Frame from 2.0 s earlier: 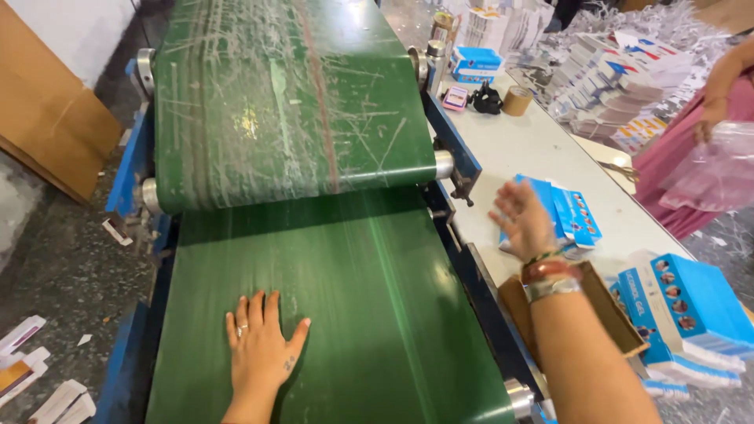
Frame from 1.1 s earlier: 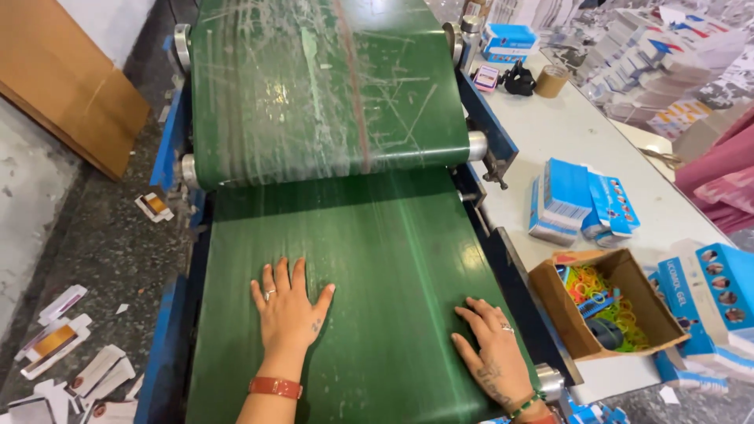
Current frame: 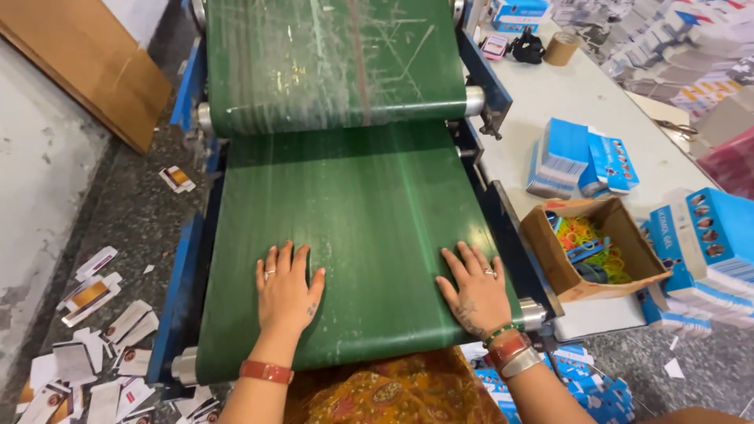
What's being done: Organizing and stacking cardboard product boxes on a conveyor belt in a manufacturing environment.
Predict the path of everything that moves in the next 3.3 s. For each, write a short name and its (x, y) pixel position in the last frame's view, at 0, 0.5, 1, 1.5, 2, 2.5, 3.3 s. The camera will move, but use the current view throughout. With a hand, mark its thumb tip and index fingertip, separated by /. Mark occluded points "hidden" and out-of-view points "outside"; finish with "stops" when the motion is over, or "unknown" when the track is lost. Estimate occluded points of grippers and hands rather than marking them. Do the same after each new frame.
left hand: (320, 274)/(302, 248) (322, 278)/(304, 249) (327, 291)/(311, 252) (341, 296)/(328, 249) (361, 294)/(351, 241) (401, 252)/(389, 208) (390, 251)/(385, 219)
right hand: (441, 280)/(451, 247) (428, 296)/(430, 278) (427, 303)/(431, 279) (469, 235)/(519, 184) (444, 275)/(474, 235) (413, 267)/(439, 227) (396, 259)/(396, 228)

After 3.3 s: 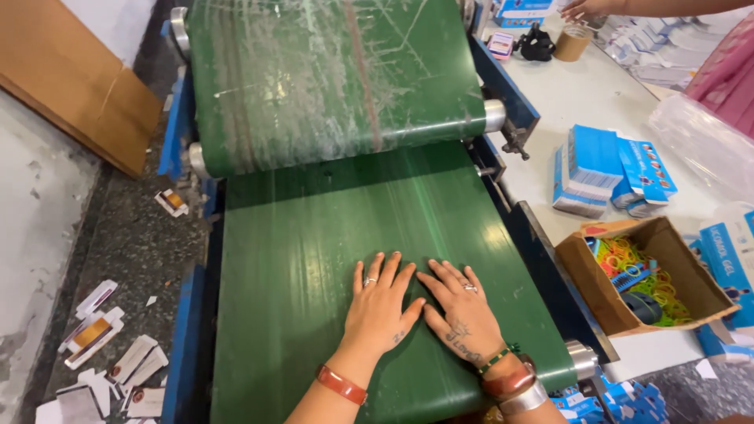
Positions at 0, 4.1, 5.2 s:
thick stack of flat blue cartons: (746, 241) (746, 241) (680, 174)
left hand: (419, 301)/(409, 264) (318, 377)/(287, 348) (433, 285)/(411, 238)
right hand: (426, 310)/(422, 273) outside (650, 188)/(730, 172)

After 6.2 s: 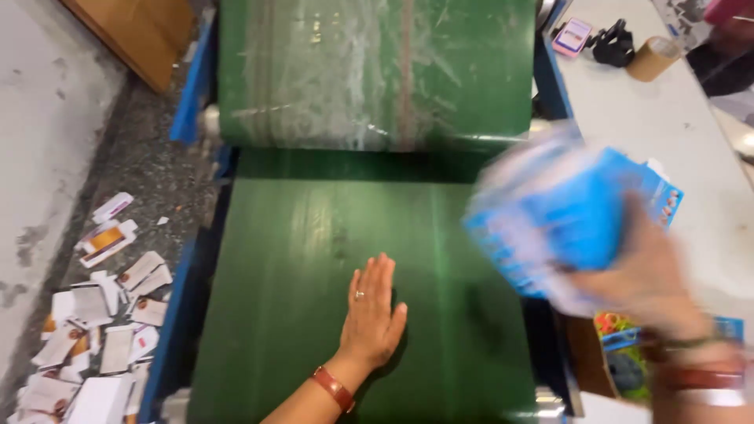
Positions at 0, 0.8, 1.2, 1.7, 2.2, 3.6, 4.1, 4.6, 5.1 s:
thick stack of flat blue cartons: (554, 218) (433, 328) (413, 329) (414, 331) (412, 317) (412, 346) (412, 346) (412, 346) (424, 358)
thin bunch of flat blue cartons: hidden hidden hidden (411, 380) (404, 371) (399, 405) (400, 387) (544, 416) outside
left hand: (405, 314)/(389, 268) (330, 303)/(339, 257) (354, 348)/(348, 294) (346, 374)/(335, 365) (349, 372)/(340, 367) (351, 419)/(363, 388) outside/(356, 402) outside/(364, 402) outside/(426, 344)
right hand: (565, 270)/(622, 182) (526, 300)/(513, 292) (514, 331)/(515, 293) (470, 395)/(489, 372) (453, 383)/(466, 363) (417, 418)/(406, 407) (424, 402)/(422, 393) outside/(548, 410) outside

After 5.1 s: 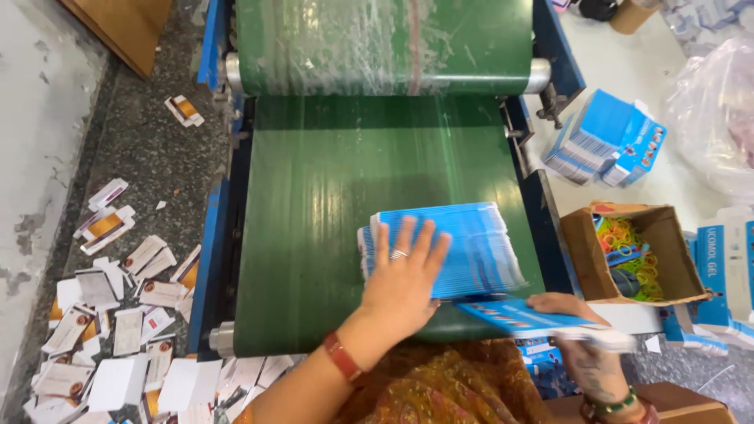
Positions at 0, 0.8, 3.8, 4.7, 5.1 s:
thick stack of flat blue cartons: (442, 252) (453, 264) (442, 255) (436, 255) (430, 255)
thin bunch of flat blue cartons: (544, 322) (656, 294) (494, 345) (471, 260) (501, 254)
left hand: (442, 311)/(443, 236) (430, 297)/(435, 231) (426, 285)/(458, 251) (419, 316)/(441, 269) (415, 307)/(441, 267)
right hand: (547, 325)/(545, 309) (652, 311)/(652, 291) (527, 373)/(521, 344) (488, 280)/(497, 267) (502, 278)/(513, 266)

